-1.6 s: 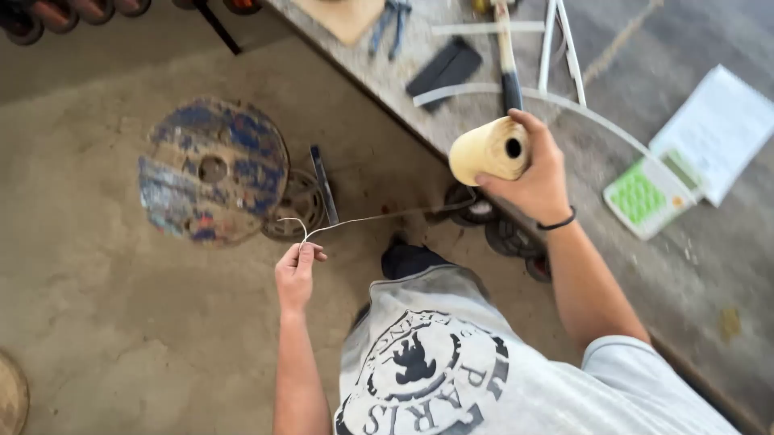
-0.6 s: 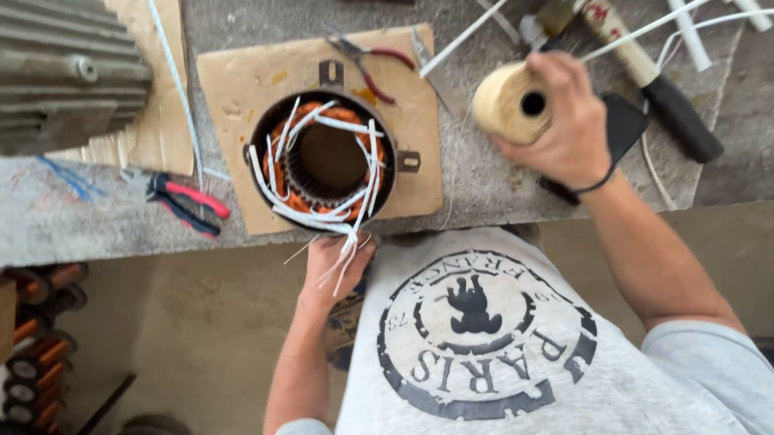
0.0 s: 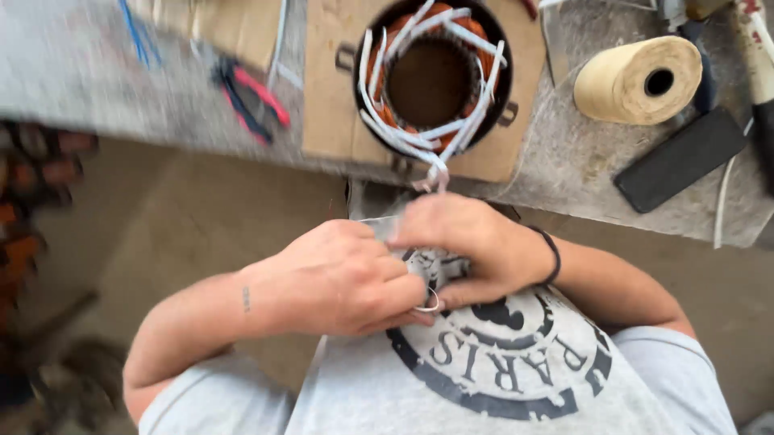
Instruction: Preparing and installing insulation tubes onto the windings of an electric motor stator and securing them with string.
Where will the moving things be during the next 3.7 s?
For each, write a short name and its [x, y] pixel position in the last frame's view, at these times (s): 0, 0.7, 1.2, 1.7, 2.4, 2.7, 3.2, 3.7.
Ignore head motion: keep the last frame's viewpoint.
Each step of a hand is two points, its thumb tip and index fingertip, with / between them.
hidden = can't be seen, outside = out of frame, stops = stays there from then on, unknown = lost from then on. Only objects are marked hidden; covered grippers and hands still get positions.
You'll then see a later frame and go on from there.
length of white string: [428, 304] [240, 154] [343, 195] [289, 86] [359, 159] [381, 213] [423, 209] [403, 167]
left hand: [430, 318]/[386, 293] [168, 83]/[200, 100] [301, 236]/[324, 229] outside/[327, 4] [360, 194]/[369, 191] [376, 210]/[389, 215] [426, 177]/[411, 203] [424, 185]/[409, 204]
right hand: [436, 298]/[407, 236] [442, 251]/[445, 249] [416, 212]/[421, 212] outside/[568, 5] [438, 176]/[438, 179] [427, 171]/[430, 184] [421, 162]/[429, 181] [421, 172]/[434, 188]

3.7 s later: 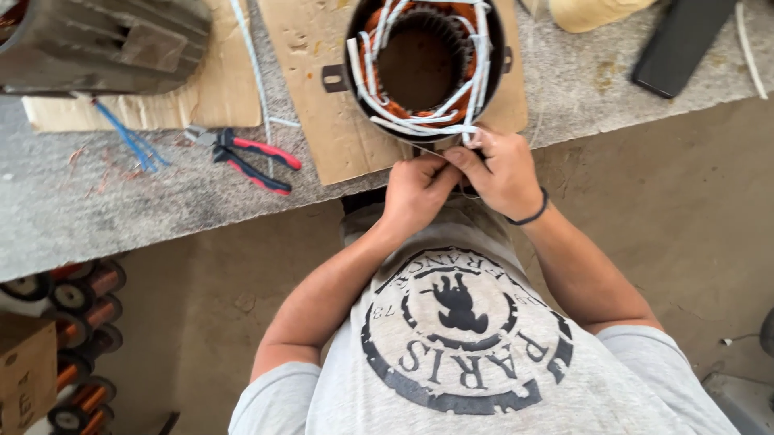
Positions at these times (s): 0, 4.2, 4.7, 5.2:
length of white string: [429, 152] outside outside outside
left hand: [457, 160]/[450, 185] outside outside outside

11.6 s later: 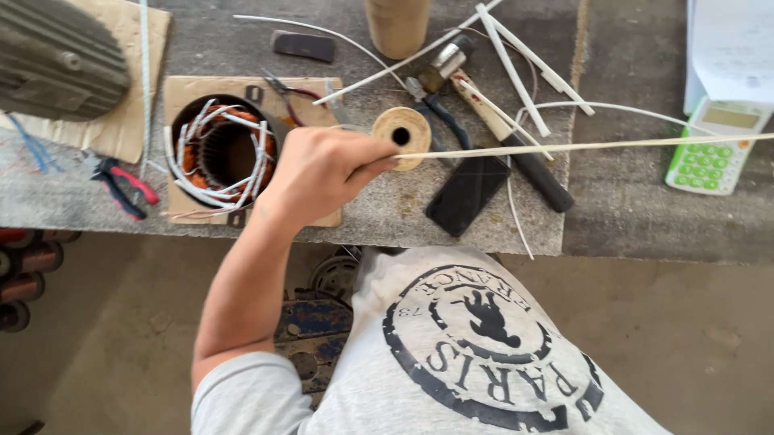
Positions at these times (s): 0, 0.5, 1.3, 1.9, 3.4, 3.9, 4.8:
length of white string: [574, 146] [482, 157] [468, 174] [472, 174] [462, 225] [461, 236] [458, 194]
left hand: [388, 162]/[394, 159] [396, 244]/[396, 240] [395, 234]/[396, 233] [402, 235]/[408, 231] [404, 274]/[412, 268] stops

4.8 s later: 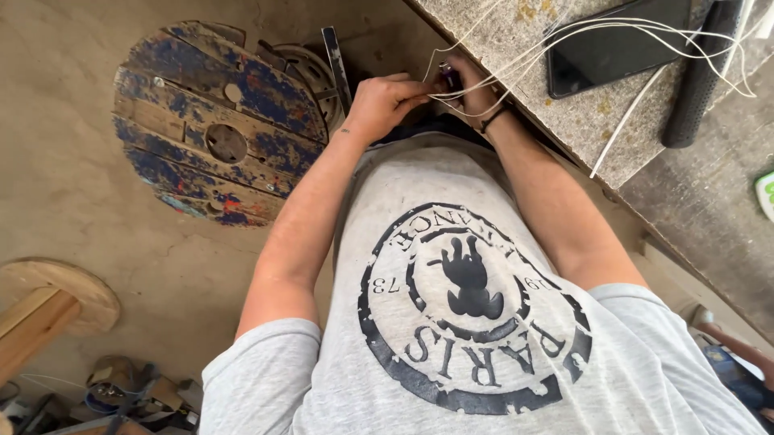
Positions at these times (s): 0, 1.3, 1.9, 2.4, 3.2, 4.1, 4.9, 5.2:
length of white string: [568, 30] [568, 33] [569, 36] [563, 44] [503, 109] [676, 188] outside outside
purple lighter: [451, 79] [438, 69] [432, 70] [425, 77] [501, 123] outside outside [754, 214]
left hand: [427, 95]/[431, 89] [420, 86]/[430, 80] [417, 87]/[428, 80] [408, 97]/[418, 86] [324, 146]/[339, 137] [438, 150]/[457, 147] [592, 99]/[613, 24] [575, 88]/[568, 16]
right hand: [448, 56]/[443, 72] [445, 55]/[431, 62] [440, 56]/[434, 69] [431, 59]/[426, 81] [468, 128]/[456, 123] outside outside [705, 193]/[723, 179]

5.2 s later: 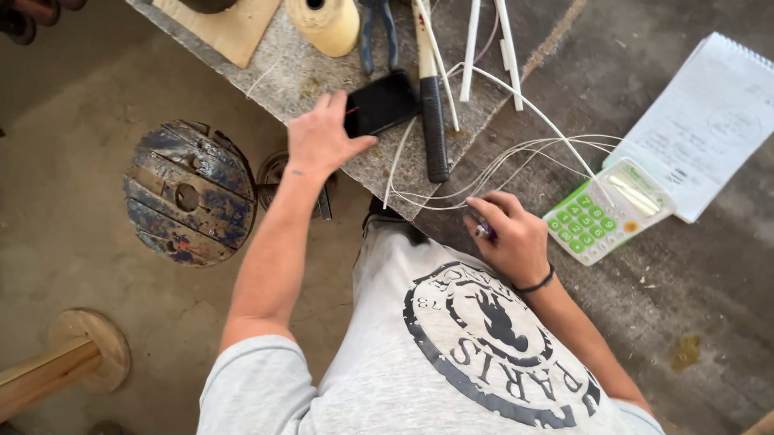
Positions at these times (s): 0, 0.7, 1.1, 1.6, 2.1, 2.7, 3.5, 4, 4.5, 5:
cream spool of string: [324, 21] [324, 21] [336, 12] [418, 3] outside stops
purple lighter: [484, 228] [445, 195] [371, 71] [455, 67] [503, 76] [499, 165] [492, 176] stops
thin copper wire needle: [351, 111] hidden hidden outside [396, 52] [400, 112] [362, 136] [254, 90] [260, 63] hidden
left hand: [374, 144]/[347, 97] [308, 64]/[272, 33] [337, 60]/outside [400, 45]/outside [431, 8]/outside [396, 114]/[403, 114] [354, 140]/[360, 133] [239, 95]/[248, 93] [216, 58]/[219, 55] outside
right hand: [467, 218]/[467, 203] [427, 180]/[426, 169] [359, 68]/[367, 23] [450, 51]/[464, 39] [486, 48]/[511, 36] [479, 151]/[497, 130] [370, 133]/[369, 132] [267, 90]/[266, 88] [291, 76]/[295, 77] [344, 34]/[338, 34]

